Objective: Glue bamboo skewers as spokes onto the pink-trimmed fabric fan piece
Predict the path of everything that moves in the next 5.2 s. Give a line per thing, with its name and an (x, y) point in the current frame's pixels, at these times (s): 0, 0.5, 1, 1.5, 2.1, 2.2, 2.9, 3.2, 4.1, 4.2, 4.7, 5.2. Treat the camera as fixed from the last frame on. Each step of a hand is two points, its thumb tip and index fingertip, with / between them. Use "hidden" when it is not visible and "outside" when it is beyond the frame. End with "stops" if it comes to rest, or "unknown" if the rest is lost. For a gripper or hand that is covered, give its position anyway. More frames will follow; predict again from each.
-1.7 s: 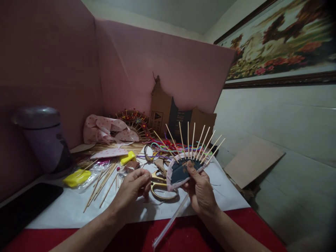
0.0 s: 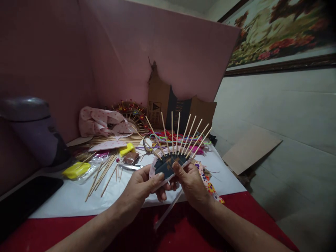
pink-trimmed fan piece with bamboo spokes: (168, 166) (149, 148) (147, 148) (149, 153) (161, 165) (165, 167) (168, 176) (168, 176) (168, 176) (168, 176) (168, 175) (166, 174)
floral-patterned hot glue gun: (206, 181) (206, 181) (200, 172) (197, 170) (218, 165) (210, 172) (183, 176) (182, 176) (185, 176) (181, 177) (184, 176) (185, 179)
left hand: (164, 174)/(168, 179) (147, 157)/(144, 162) (147, 157)/(144, 162) (148, 159)/(147, 167) (157, 169)/(156, 176) (160, 172)/(158, 178) (166, 187)/(166, 188) (166, 188)/(167, 188) (166, 187)/(168, 186) (166, 188)/(168, 187) (166, 188)/(169, 185) (165, 185)/(167, 185)
right hand: (173, 163)/(172, 177) (201, 165)/(200, 163) (204, 178)/(203, 175) (202, 178)/(204, 173) (209, 180)/(214, 189) (203, 187)/(212, 199) (182, 190)/(190, 199) (182, 191)/(191, 201) (183, 192)/(192, 204) (181, 193)/(192, 206) (184, 190)/(197, 205) (183, 195)/(197, 209)

